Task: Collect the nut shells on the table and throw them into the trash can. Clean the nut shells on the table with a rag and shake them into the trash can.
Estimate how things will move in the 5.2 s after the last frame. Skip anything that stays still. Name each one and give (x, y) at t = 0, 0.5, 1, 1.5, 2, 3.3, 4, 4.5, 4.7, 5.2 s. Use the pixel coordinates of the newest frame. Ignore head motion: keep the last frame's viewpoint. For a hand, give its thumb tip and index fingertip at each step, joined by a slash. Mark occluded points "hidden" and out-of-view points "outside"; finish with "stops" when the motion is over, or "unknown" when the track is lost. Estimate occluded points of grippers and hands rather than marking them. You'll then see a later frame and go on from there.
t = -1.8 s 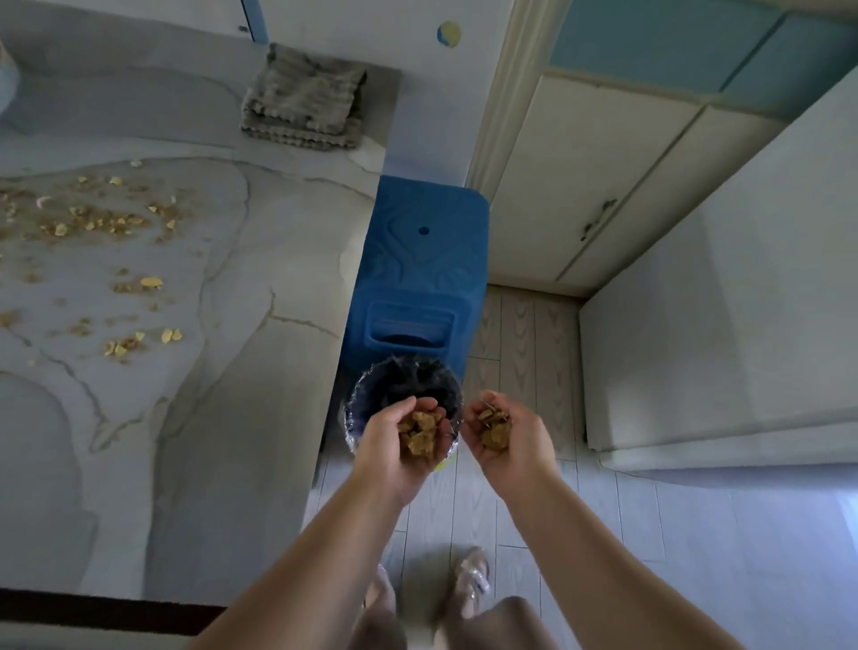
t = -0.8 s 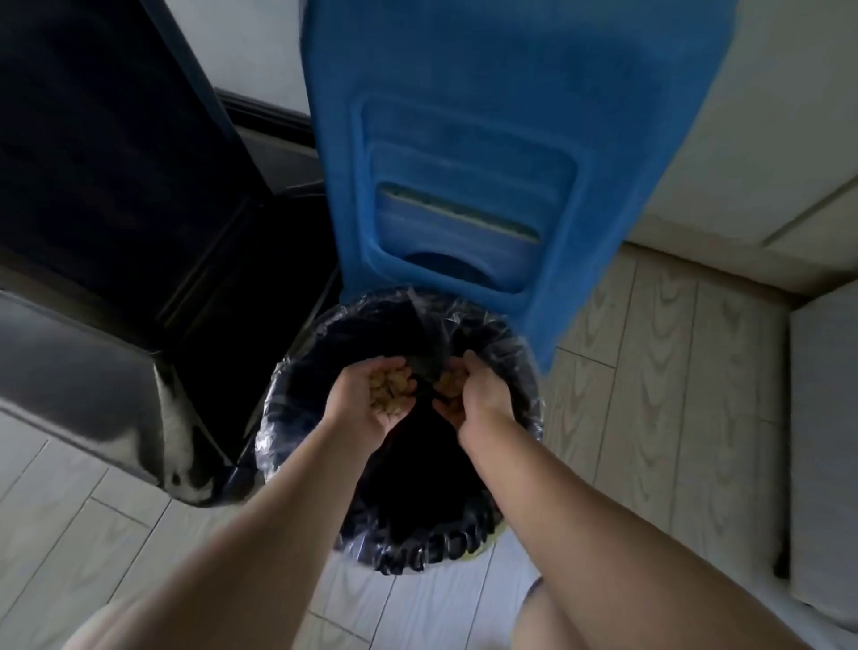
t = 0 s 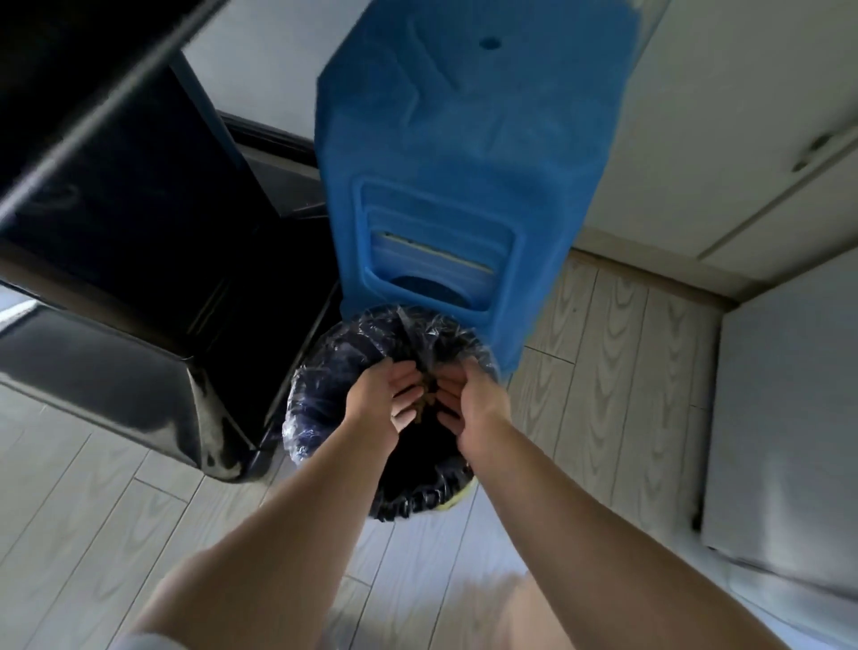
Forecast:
right hand: (466, 358)/(436, 369) outside unknown

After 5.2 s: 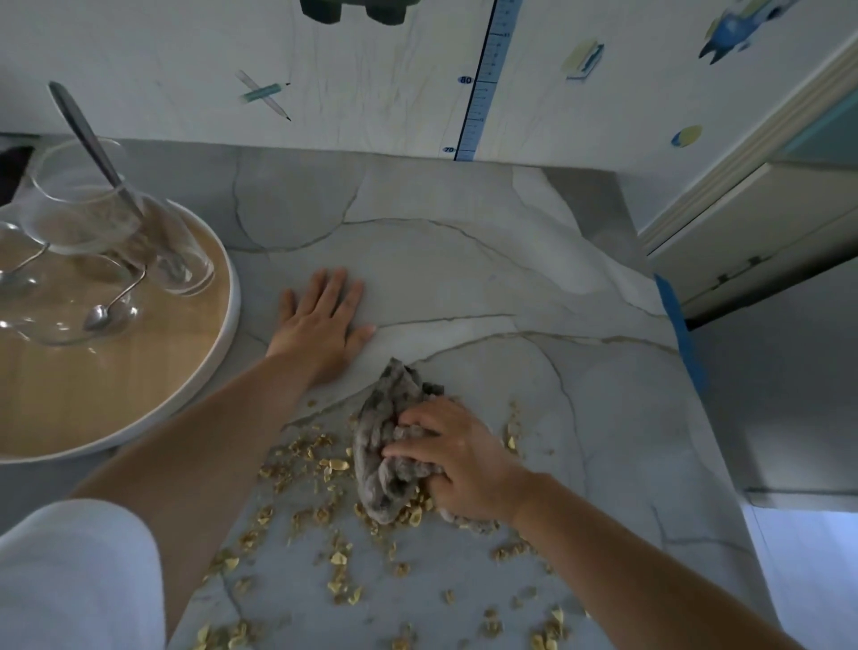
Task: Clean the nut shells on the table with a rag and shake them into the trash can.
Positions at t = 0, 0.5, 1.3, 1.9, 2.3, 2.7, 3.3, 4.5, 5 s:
gray patterned rag: (406, 445) (491, 339) (523, 405) (536, 342) (493, 308) (398, 348) (364, 451) (338, 510) (96, 565)
small nut shell fragments: (375, 523) (404, 511) (406, 510) (407, 507) (407, 507) (407, 507) (359, 537) (331, 602) (296, 640)
left hand: (369, 321)/(357, 276) (370, 337)/(354, 288) (372, 341)/(354, 289) (374, 342)/(354, 293) (367, 343)/(356, 295) (319, 345)/(319, 306) (248, 413)/(260, 399) (78, 538)/(66, 484) outside
right hand: (430, 460)/(389, 445) (507, 367)/(486, 332) (522, 441)/(506, 407) (525, 343)/(535, 327) (474, 303)/(481, 290) (386, 353)/(384, 318) (360, 458)/(335, 428) (324, 532)/(284, 520) (77, 580)/(33, 563)

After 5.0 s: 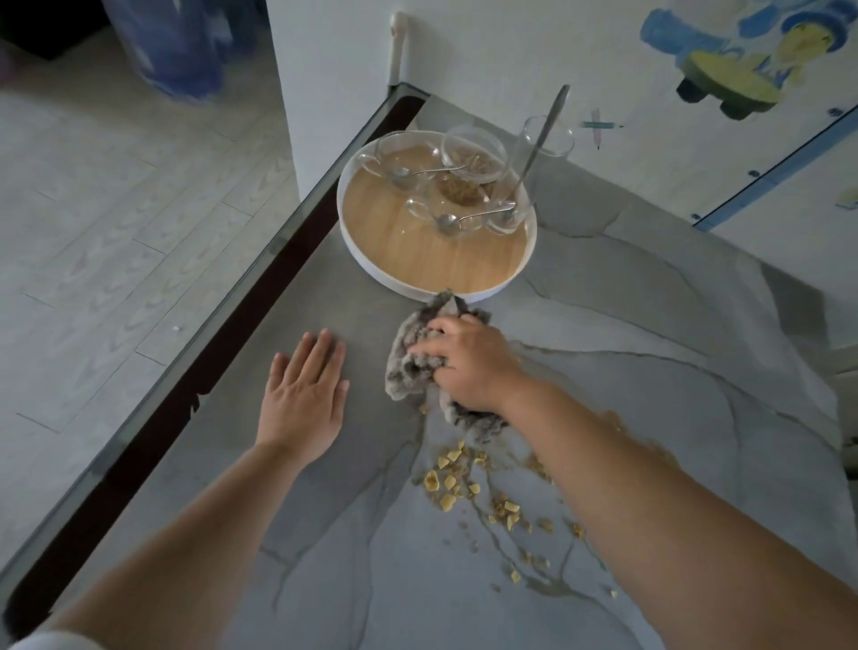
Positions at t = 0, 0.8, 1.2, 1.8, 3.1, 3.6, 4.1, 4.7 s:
gray patterned rag: (436, 362) (539, 440) (424, 403) (469, 464) (580, 520) (592, 489) (546, 451) (706, 520)
small nut shell fragments: (489, 489) (512, 491) (583, 459) (595, 455) (618, 461) (677, 492) (645, 472) (657, 570)
left hand: (346, 374)/(336, 339) (339, 375)/(326, 336) (323, 398)/(315, 367) (344, 436)/(322, 394) (405, 510)/(381, 447) (494, 548)/(456, 471) (466, 523)/(433, 481) (539, 493)/(503, 448)
right hand: (438, 362)/(404, 341) (523, 445)/(497, 421) (412, 414)/(380, 380) (454, 489)/(418, 469) (565, 554)/(536, 549) (586, 534)/(538, 514) (531, 474)/(491, 454) (669, 527)/(629, 495)

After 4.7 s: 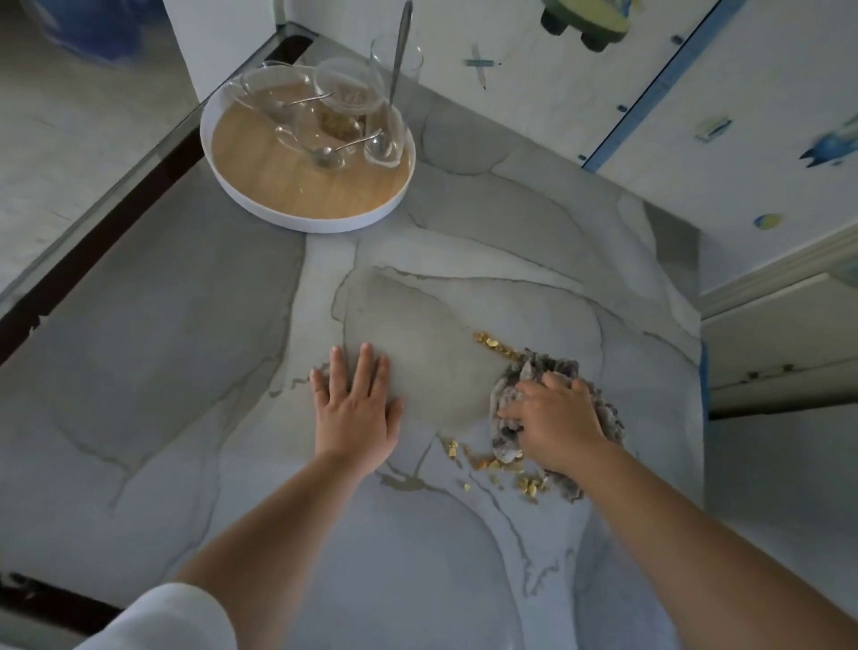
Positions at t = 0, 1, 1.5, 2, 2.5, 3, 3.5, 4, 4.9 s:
gray patterned rag: (550, 413) (435, 298) (542, 386) (555, 419) (415, 419) (513, 447) (538, 423) (606, 435) (455, 368)
small nut shell fragments: (509, 464) (502, 456) (509, 455) (508, 457) (535, 439) (575, 427) (544, 492) (581, 488) (596, 411)
left hand: (400, 400)/(379, 368) (385, 382)/(362, 356) (389, 377)/(377, 341) (386, 376)/(381, 339) (339, 396)/(327, 354) (425, 441)/(393, 400) (473, 447)/(450, 404) (485, 435)/(461, 392) (423, 436)/(365, 390)
right hand: (516, 421)/(489, 400) (405, 306)/(385, 296) (516, 379)/(502, 350) (536, 408)/(517, 373) (380, 446)/(364, 427) (498, 475)/(469, 472) (521, 445)/(489, 432) (589, 449)/(548, 433) (430, 382)/(396, 372)

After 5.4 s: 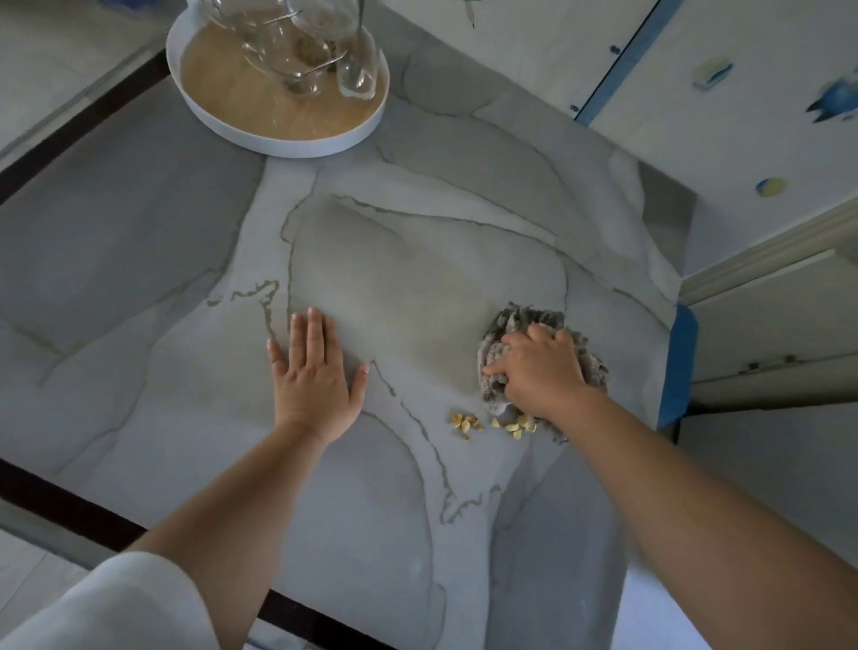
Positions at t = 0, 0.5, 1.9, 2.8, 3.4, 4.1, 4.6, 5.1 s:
gray patterned rag: (536, 367) (506, 265) (444, 405) (568, 382) (557, 411) (542, 465) (499, 422) (226, 342)
small nut shell fragments: (512, 425) (537, 391) (546, 400) (536, 434) (603, 383) (581, 400) stops
left hand: (364, 359)/(326, 314) (439, 334)/(424, 300) (360, 375)/(343, 337) (457, 386)/(433, 344) (489, 399)/(475, 349) (451, 425)/(428, 379) (346, 436)/(328, 390) (177, 433)/(159, 394)
right hand: (507, 373)/(477, 358) (490, 262)/(467, 237) (422, 427)/(395, 431) (545, 396)/(512, 368) (555, 467)/(524, 451) (558, 520)/(531, 519) (481, 444)/(438, 415) (189, 356)/(159, 323)

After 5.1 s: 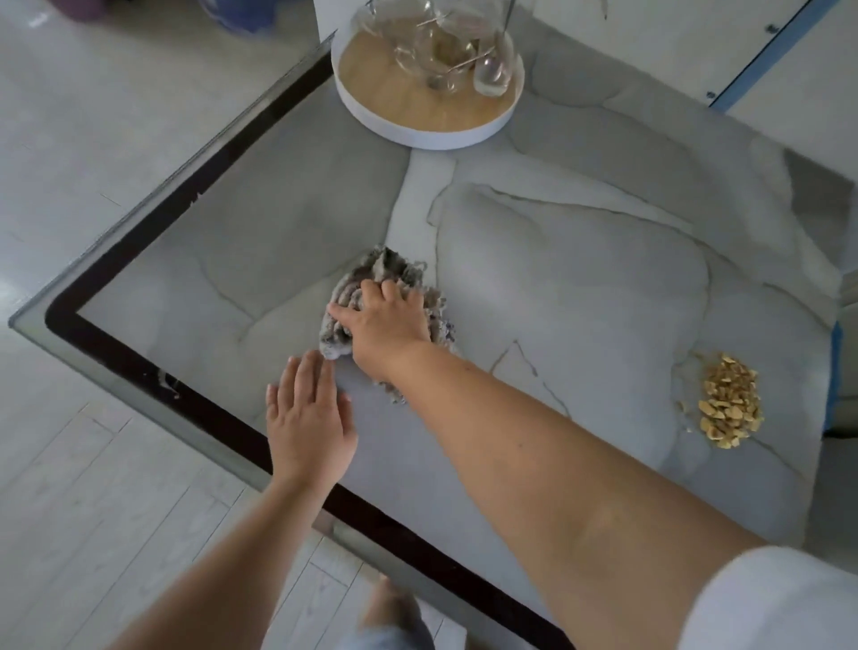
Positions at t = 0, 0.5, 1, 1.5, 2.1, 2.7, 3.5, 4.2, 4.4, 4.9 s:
gray patterned rag: (383, 316) (591, 446) (576, 485) (720, 449) (724, 436) (736, 462) (702, 517) (718, 531) (725, 450) (728, 409)
small nut shell fragments: (729, 401) (729, 401) (729, 401) (733, 384) (755, 389) (747, 390) (748, 418) (748, 418) (766, 391) hidden
left hand: (340, 396)/(323, 360) (455, 384)/(443, 369) (473, 403)/(466, 370) (529, 432)/(515, 396) (570, 487)/(543, 437) (561, 489)/(534, 446) (562, 495)/(540, 453) (608, 500)/(589, 449) (609, 496)/(593, 447) (612, 472)/(581, 417)
right hand: (356, 327)/(329, 295) (598, 516)/(549, 465) (594, 545)/(536, 522) (692, 466)/(634, 451) (707, 463)/(650, 445) (727, 489)/(668, 487) (723, 571)/(674, 572) (779, 596)/(725, 599) (742, 501)/(698, 507) (712, 432)/(658, 436)

